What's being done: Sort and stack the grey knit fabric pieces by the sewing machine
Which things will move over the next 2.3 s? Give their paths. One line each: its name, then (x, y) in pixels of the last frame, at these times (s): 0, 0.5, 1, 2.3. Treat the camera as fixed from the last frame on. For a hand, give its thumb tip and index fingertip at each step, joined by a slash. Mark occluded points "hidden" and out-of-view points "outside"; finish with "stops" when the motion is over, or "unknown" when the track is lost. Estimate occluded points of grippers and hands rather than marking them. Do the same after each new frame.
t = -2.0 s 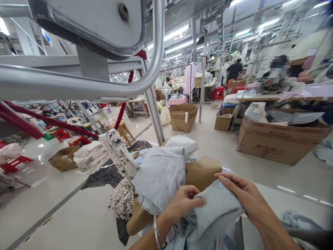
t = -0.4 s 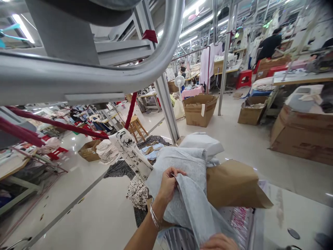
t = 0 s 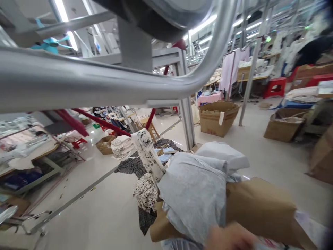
grey knit fabric piece: (218, 205) (214, 173) (191, 191) (202, 194)
left hand: (241, 237)/(232, 230) (170, 183)/(171, 182) (160, 182)/(156, 182) (202, 222)/(199, 238)

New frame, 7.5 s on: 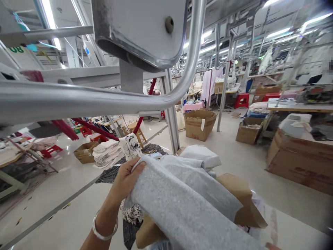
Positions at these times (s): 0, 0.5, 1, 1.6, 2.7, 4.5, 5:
grey knit fabric piece: (182, 212) (181, 181) (180, 182) (181, 181) hidden hidden hidden
stack of grey knit fabric pieces: (195, 177) hidden hidden hidden (164, 181) (189, 176) (179, 190)
left hand: (143, 161)/(142, 170) (162, 147)/(161, 150) (153, 146)/(153, 147) (200, 210)/(184, 186) (140, 150)/(141, 148) (171, 170)/(168, 167) (183, 162)/(185, 153)

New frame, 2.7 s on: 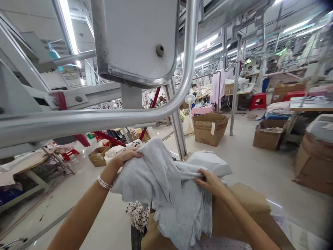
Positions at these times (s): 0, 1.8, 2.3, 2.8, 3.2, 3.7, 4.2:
stack of grey knit fabric pieces: (166, 187) (191, 184) (184, 198) (185, 195) (202, 205) (200, 207) (193, 193)
left hand: (144, 156)/(146, 154) (174, 177)/(172, 173) (189, 169)/(191, 160) (196, 183)/(197, 177) (194, 178)/(197, 174) (191, 177)/(190, 177) (176, 176)/(180, 170)

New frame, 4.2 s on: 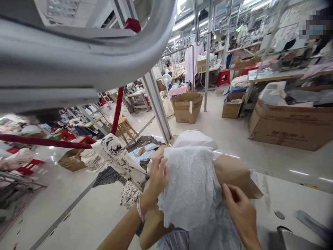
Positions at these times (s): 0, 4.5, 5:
small bundle of grey knit fabric: hidden (185, 194) (179, 183)
right hand: (222, 187)/(222, 188) (208, 213)/(204, 209) (209, 212)/(213, 203)

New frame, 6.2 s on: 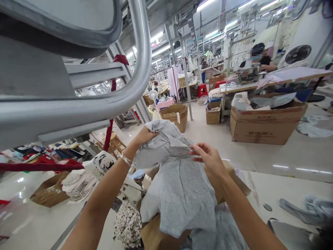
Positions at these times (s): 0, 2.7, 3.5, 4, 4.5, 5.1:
small bundle of grey knit fabric: (162, 142) (175, 153) stops
bundle of grey knit fabric panels: (224, 229) outside outside outside (185, 217) (188, 217)
left hand: (159, 133)/(162, 126) outside (248, 249)/(243, 237) (203, 223)/(206, 212) (167, 188)/(166, 181) (168, 193)/(164, 182)
right hand: (191, 147)/(192, 151) outside outside unknown

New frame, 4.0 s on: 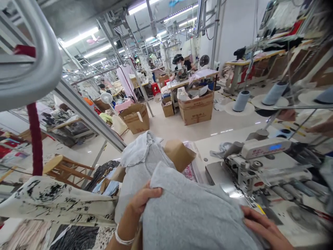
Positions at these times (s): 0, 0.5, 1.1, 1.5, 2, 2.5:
bundle of grey knit fabric panels: (193, 215) (149, 199) (151, 193) (151, 190) (154, 198) (146, 179)
left hand: (161, 190)/(166, 182) (134, 181)/(133, 177) (136, 186)/(132, 179) (137, 185)/(133, 179) (169, 225)/(172, 202) (156, 168)/(158, 163)

